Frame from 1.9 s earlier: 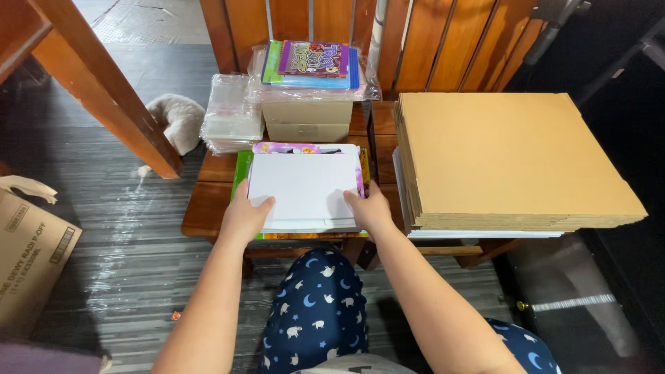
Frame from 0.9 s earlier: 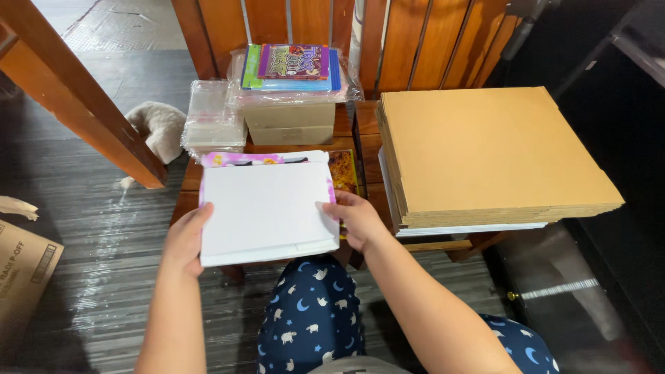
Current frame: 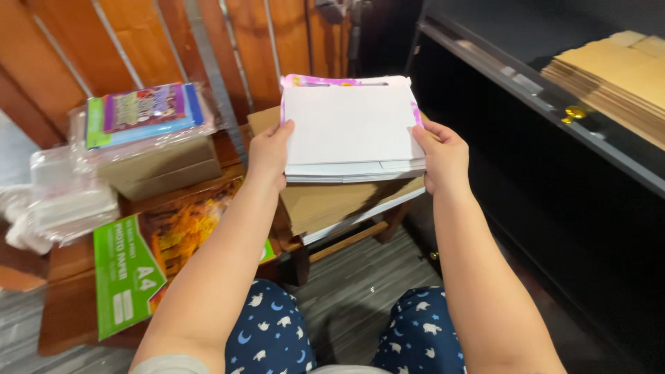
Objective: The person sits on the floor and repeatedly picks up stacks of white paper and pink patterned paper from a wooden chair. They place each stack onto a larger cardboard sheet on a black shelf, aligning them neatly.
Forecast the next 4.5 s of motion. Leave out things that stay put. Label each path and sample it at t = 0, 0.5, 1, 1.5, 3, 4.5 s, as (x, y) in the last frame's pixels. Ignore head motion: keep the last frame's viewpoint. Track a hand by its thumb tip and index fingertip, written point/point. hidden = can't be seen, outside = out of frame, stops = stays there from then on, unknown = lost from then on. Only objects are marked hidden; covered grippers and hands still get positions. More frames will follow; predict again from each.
stack of flat pink princess boxes: (351, 129) (373, 126) (379, 133) (380, 137) (369, 125) (391, 128)
white paper sheet: (351, 125) (368, 123) (371, 127) stops
left hand: (301, 119)/(296, 124) (320, 118)/(309, 120) (312, 135)/(295, 132) (345, 160)/(314, 132) (339, 158)/(317, 129) (329, 155)/(311, 135)
right hand: (411, 126)/(421, 122) (424, 129)/(433, 126) (436, 143)/(439, 136) (395, 173)/(423, 139) (418, 150)/(425, 144) (426, 154)/(432, 140)

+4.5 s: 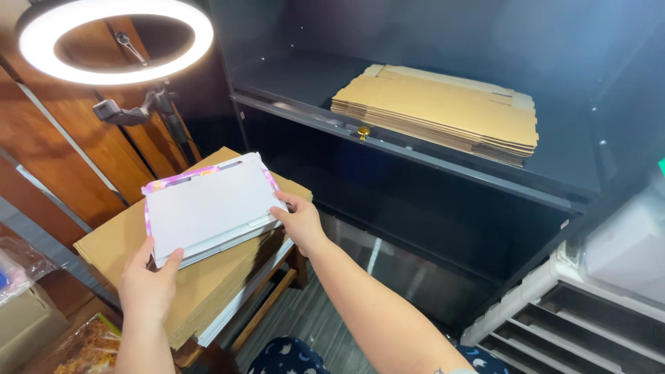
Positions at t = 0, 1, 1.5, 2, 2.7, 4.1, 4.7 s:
white paper sheet: (212, 208) (238, 188) (305, 121) (431, 78) (441, 98) (436, 106) (435, 113)
left hand: (178, 251)/(152, 238) (205, 230)/(176, 217) (263, 158)/(236, 138) (376, 93)/(365, 77) (381, 102)/(385, 95) (379, 108)/(383, 106) (262, 153)/(252, 137)
right hand: (273, 209)/(275, 193) (305, 181)/(309, 170) (375, 131)/(379, 120) (473, 114)/(492, 101) (478, 127)/(489, 121) (473, 136)/(479, 134) (398, 139)/(399, 133)

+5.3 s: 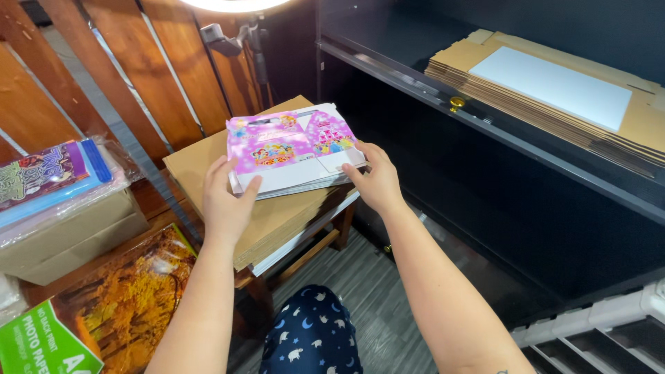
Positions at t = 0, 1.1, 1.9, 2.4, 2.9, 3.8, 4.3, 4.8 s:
flat pink princess box: (293, 148) (294, 145) (293, 144) (307, 138) (296, 149) (304, 124) (377, 86) (541, 41)
left hand: (261, 179)/(236, 161) (274, 181)/(248, 168) (269, 185)/(256, 178) (258, 176)/(249, 175) (255, 178)/(248, 170) (250, 163)/(239, 149) (318, 130)/(296, 98) (455, 79)/(435, 44)
right hand: (345, 165)/(358, 144) (349, 160)/(359, 149) (361, 155)/(368, 147) (365, 157)/(370, 146) (360, 160)/(365, 144) (368, 148)/(372, 136) (450, 117)/(455, 105) (611, 97)/(626, 87)

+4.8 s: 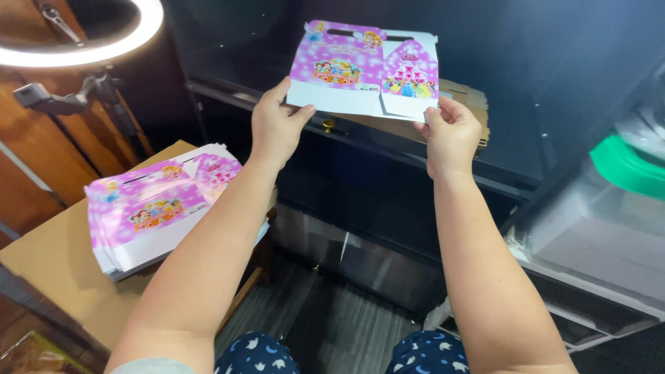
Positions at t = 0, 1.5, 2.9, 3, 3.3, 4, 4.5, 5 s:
flat pink princess box: (364, 71) (400, 91) (396, 90) (399, 91) (399, 98) stops
left hand: (312, 107)/(288, 79) (354, 97)/(340, 82) (343, 98)/(339, 82) (338, 98)/(331, 79) (265, 134)/(255, 115) (154, 251)/(134, 235) (171, 256)/(144, 240) (174, 257)/(144, 239)
right hand: (428, 107)/(436, 97) (434, 124)/(448, 115) (435, 122)/(439, 110) (435, 115)/(442, 104) (395, 120)/(398, 113) (236, 221)/(235, 197) (216, 233)/(219, 215) (218, 241)/(219, 215)

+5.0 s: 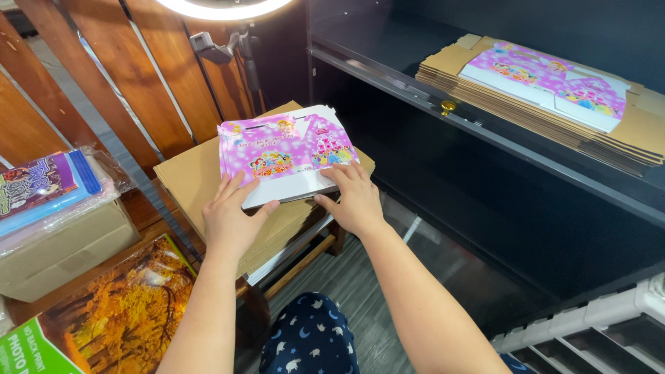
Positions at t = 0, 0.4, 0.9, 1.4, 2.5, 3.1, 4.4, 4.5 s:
flat pink princess box: (288, 154) (288, 154) (288, 154) (287, 154) (337, 94) (538, 31) (559, 72) (557, 71)
left hand: (279, 203)/(258, 182) (279, 204)/(258, 181) (275, 203)/(257, 181) (274, 199)/(227, 174) (292, 151)/(260, 116) (456, 65)/(436, 33) (486, 65)/(480, 52) (486, 67)/(481, 54)
right hand: (318, 198)/(321, 175) (320, 202)/(323, 175) (316, 200)/(322, 175) (344, 163)/(354, 154) (407, 126)/(410, 110) (609, 83)/(621, 72) (619, 101)/(630, 100) (607, 102)/(615, 101)

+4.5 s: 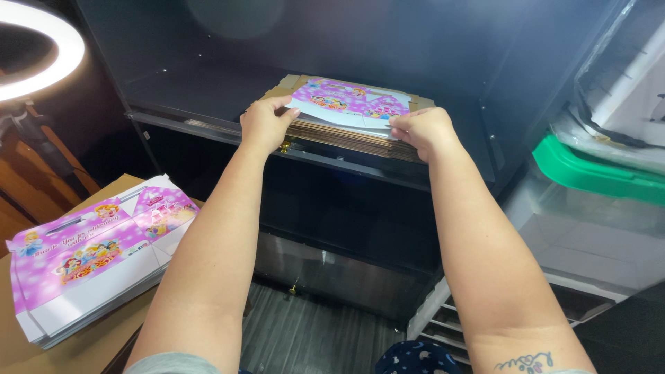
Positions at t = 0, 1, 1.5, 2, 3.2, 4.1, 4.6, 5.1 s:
left hand: (296, 109)/(291, 99) (295, 118)/(289, 110) (291, 119)/(288, 111) (245, 137)/(232, 115) (84, 295)/(65, 282) (68, 296)/(24, 288) (24, 316)/(22, 289) (23, 315)/(23, 289)
right hand: (390, 122)/(396, 119) (382, 138)/(393, 124) (382, 139)/(395, 129) (394, 111)/(411, 98) (142, 270)/(145, 251) (138, 273)/(143, 255) (136, 273)/(142, 253) (187, 228)/(196, 212)

